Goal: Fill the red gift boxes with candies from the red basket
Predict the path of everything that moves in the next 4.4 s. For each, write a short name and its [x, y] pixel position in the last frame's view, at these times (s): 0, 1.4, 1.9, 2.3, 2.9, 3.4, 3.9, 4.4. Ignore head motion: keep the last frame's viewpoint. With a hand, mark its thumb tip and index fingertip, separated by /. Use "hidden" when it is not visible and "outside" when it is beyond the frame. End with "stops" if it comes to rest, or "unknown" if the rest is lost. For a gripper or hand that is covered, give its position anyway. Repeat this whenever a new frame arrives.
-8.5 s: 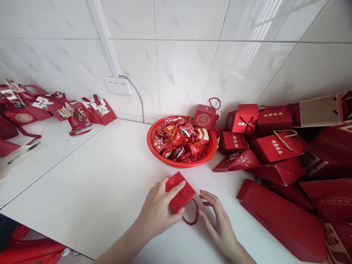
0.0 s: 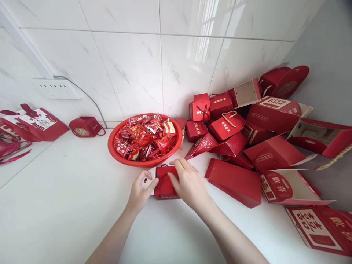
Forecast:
small red gift box with cord handles: [166, 183] [168, 186] [169, 184] [170, 186] [171, 191] [168, 193] [173, 196] [172, 196]
left hand: [157, 179]/[151, 183] [157, 182]/[158, 171] [155, 183]/[156, 171] unknown

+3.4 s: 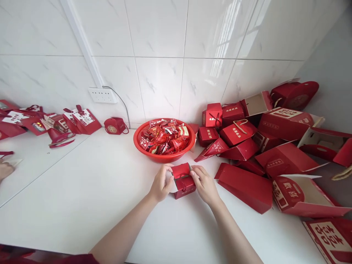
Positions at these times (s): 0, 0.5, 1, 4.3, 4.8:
left hand: [173, 178]/[174, 173] [177, 182]/[181, 177] [175, 173]/[178, 168] [183, 185]/[183, 188] [187, 189]/[182, 191]
right hand: [194, 171]/[189, 174] [194, 173]/[190, 162] [195, 171]/[189, 166] unknown

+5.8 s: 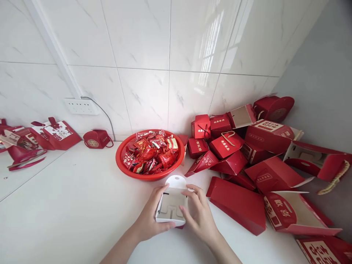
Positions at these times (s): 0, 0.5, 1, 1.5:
left hand: [175, 224]/[169, 186] [175, 223]/[166, 183] [150, 199]/[154, 181] [132, 162]/[127, 159]
right hand: [183, 208]/[183, 195] [174, 219]/[179, 187] [176, 224]/[179, 193] [177, 223]/[178, 194]

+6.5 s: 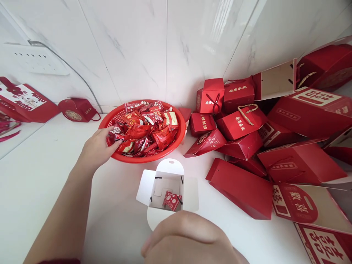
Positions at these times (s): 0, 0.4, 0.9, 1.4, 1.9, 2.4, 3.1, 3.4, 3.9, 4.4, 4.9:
dark red candy with white print: [115, 136] [128, 131] [168, 191] stops
left hand: [121, 140]/[116, 127] [124, 145]/[125, 128] [147, 169]/[152, 153] [126, 148]/[128, 143] [116, 143]/[114, 140] [113, 139]/[115, 136] [121, 126]/[119, 122] [129, 122]/[125, 113] [121, 119]/[124, 113] [119, 122]/[121, 115] [122, 127]/[126, 118]

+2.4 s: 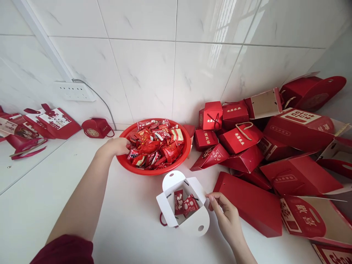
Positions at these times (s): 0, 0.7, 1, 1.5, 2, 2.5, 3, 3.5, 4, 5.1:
small red gift box with cord handles: [183, 205] [181, 203] [181, 204] [181, 203] [182, 204] [182, 204] [181, 200] [183, 201] [188, 199] [187, 211]
small red wrapped candy: hidden hidden hidden hidden hidden [139, 142] [165, 164] [176, 205] hidden hidden
left hand: [130, 152]/[131, 150] [138, 141]/[135, 137] [145, 138]/[142, 130] [138, 135]/[140, 130] [136, 138]/[138, 131] [138, 142]/[142, 134] [164, 158]/[174, 150] [149, 199]/[153, 198] [185, 232]/[186, 196] [175, 233]/[171, 182]
right hand: [211, 197]/[208, 201] [211, 201]/[207, 203] [212, 201]/[207, 203] [214, 208]/[208, 207] [210, 211]/[206, 209] [207, 208]/[206, 210] [215, 205]/[211, 205] [213, 207]/[211, 195] [201, 224]/[197, 206] [196, 218]/[199, 190]

